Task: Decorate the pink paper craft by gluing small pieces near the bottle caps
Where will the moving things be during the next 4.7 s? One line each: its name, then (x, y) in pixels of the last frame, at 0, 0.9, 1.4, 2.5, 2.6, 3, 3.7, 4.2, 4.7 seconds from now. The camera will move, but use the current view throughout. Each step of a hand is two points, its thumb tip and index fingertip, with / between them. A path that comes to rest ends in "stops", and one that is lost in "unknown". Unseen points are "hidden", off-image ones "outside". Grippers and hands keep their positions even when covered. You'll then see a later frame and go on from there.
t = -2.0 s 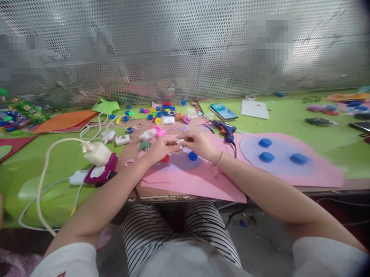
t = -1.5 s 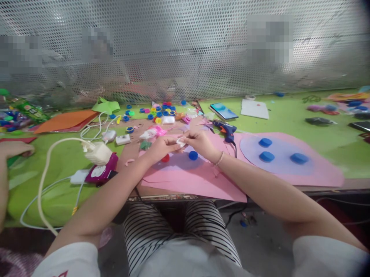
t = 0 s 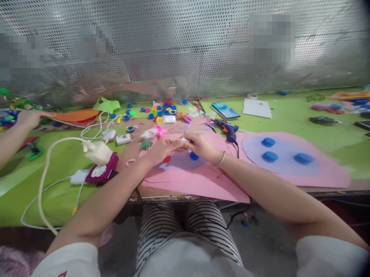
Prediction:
left hand: (183, 143)/(188, 145) (178, 134)/(186, 136) (178, 134)/(186, 137) (180, 136)/(186, 138) (178, 134)/(185, 136) (181, 142)/(184, 135) (180, 139)/(181, 136) (178, 136)/(177, 137) (180, 140)/(183, 141)
right hand: (180, 143)/(180, 145) (184, 132)/(178, 141) (180, 143)/(173, 138) (181, 142)/(179, 143) (183, 138)/(179, 143) (182, 139)/(179, 144) (183, 138)/(183, 141) (181, 140)/(176, 132) (180, 143)/(176, 135)

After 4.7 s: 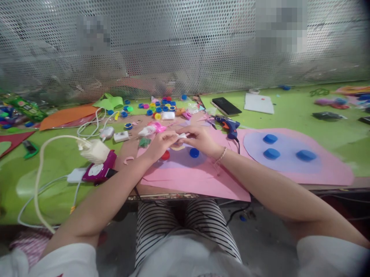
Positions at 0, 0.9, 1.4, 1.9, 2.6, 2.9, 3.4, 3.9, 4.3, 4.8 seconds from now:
left hand: (180, 137)/(183, 138) (180, 138)/(180, 139) (178, 136)/(178, 135) (178, 135)/(177, 134) (178, 135)/(177, 135) (177, 135)/(176, 135) (178, 137)/(180, 133) (179, 137)/(178, 132) (180, 138)/(183, 135) (184, 148)/(187, 140)
right hand: (179, 140)/(175, 132) (180, 139)/(175, 139) (184, 131)/(184, 133) (185, 130)/(187, 135) (185, 130)/(188, 136) (185, 133)/(186, 134) (184, 135)/(180, 133) (181, 137)/(176, 137) (179, 142)/(175, 137) (177, 150)/(170, 143)

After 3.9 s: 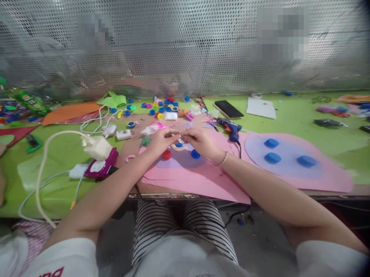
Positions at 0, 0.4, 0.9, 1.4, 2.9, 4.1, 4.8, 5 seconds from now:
small white clay piece: (180, 136) (181, 139) hidden hidden (179, 137) (189, 132) (194, 132) (193, 133)
plastic bag of white clay: (149, 130) (149, 130) (149, 130) (149, 130) (149, 130) (154, 128) (172, 132) (173, 133)
left hand: (182, 137)/(181, 133) (183, 138)/(186, 135) (186, 149)/(189, 141) (186, 149)/(185, 148) (178, 138)/(178, 138) (155, 134)/(154, 127) (172, 134)/(170, 135) (172, 134)/(170, 136)
right hand: (183, 137)/(178, 137) (181, 142)/(177, 137) (179, 150)/(172, 143) (180, 147)/(175, 148) (185, 145)/(180, 145) (186, 138)/(185, 138) (188, 133)/(186, 134) (189, 135)/(183, 133)

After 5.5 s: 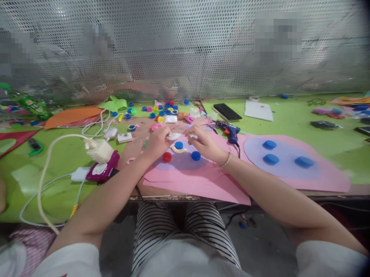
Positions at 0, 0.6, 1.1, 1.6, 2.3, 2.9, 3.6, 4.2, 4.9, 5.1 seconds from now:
small white clay piece: (194, 137) (194, 143) (191, 145) (192, 145) (195, 143) (186, 142) hidden hidden hidden hidden
plastic bag of white clay: (174, 136) (175, 139) (177, 143) (179, 142) (179, 141) (179, 143) (179, 144) hidden hidden hidden
plastic bag of orange-brown clay: (181, 116) (181, 116) (181, 116) (181, 116) (181, 116) (181, 116) (181, 116) (181, 116) (185, 109) (182, 120)
left hand: (173, 138)/(168, 139) (172, 139)/(170, 141) (174, 143)/(172, 144) (186, 148)/(189, 136) (183, 149)/(186, 139) (185, 149)/(187, 139) (186, 151)/(186, 147) (164, 134)/(164, 138) (154, 135)/(156, 128) (159, 134)/(160, 125)
right hand: (191, 139)/(183, 136) (190, 141)/(181, 140) (181, 147)/(183, 147) (185, 144)/(183, 147) (190, 145)/(183, 143) (188, 143)/(185, 142) (185, 148)/(176, 150) (192, 118)/(190, 116) (185, 113)/(185, 111) (182, 122)/(180, 118)

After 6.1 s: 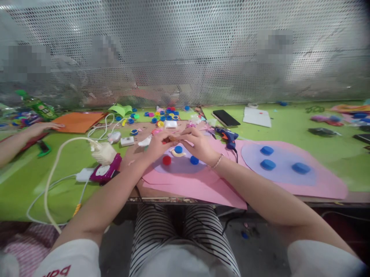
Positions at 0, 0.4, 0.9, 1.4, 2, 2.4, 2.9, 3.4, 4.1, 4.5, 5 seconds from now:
plastic bag of orange-brown clay: (175, 139) (174, 142) (174, 141) (176, 144) (177, 144) (179, 143) (179, 147) (178, 144) (179, 150) (178, 150) (180, 148)
left hand: (178, 143)/(176, 140) (177, 143)/(175, 142) (174, 140)/(169, 147) (177, 145)/(176, 147) (177, 142)/(179, 144) (177, 142)/(178, 143) (177, 141)/(179, 141) (179, 142)/(179, 136) (179, 144)/(179, 146) (177, 143)/(177, 143) (177, 142)/(178, 140)
right hand: (182, 141)/(175, 140) (181, 142)/(179, 143) (182, 141)/(177, 139) (179, 143)/(176, 144) (182, 137)/(183, 139) (183, 134)/(184, 136) (179, 139)/(182, 139) (180, 137)/(183, 137) (179, 142)/(180, 142) (178, 141)/(180, 141) (181, 135)/(183, 138)

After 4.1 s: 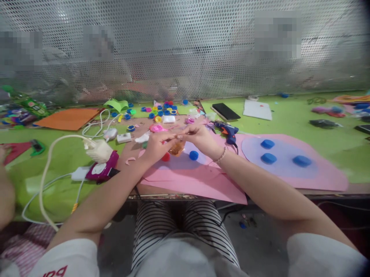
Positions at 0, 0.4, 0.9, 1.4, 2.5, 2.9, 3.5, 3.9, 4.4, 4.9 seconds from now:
left hand: (178, 139)/(178, 142) (175, 138)/(175, 139) (175, 137)/(176, 135) (176, 137)/(178, 134) (177, 140)/(178, 141) (183, 154)/(183, 146) (174, 147)/(175, 144) (170, 140)/(170, 136) stops
right hand: (177, 137)/(179, 137) (176, 136)/(178, 137) (179, 130)/(181, 133) (177, 135)/(179, 136) (179, 132)/(181, 132) (181, 128)/(183, 128) (197, 128)/(194, 128) (213, 123)/(209, 123) (208, 128)/(203, 128) (185, 135)/(183, 141)

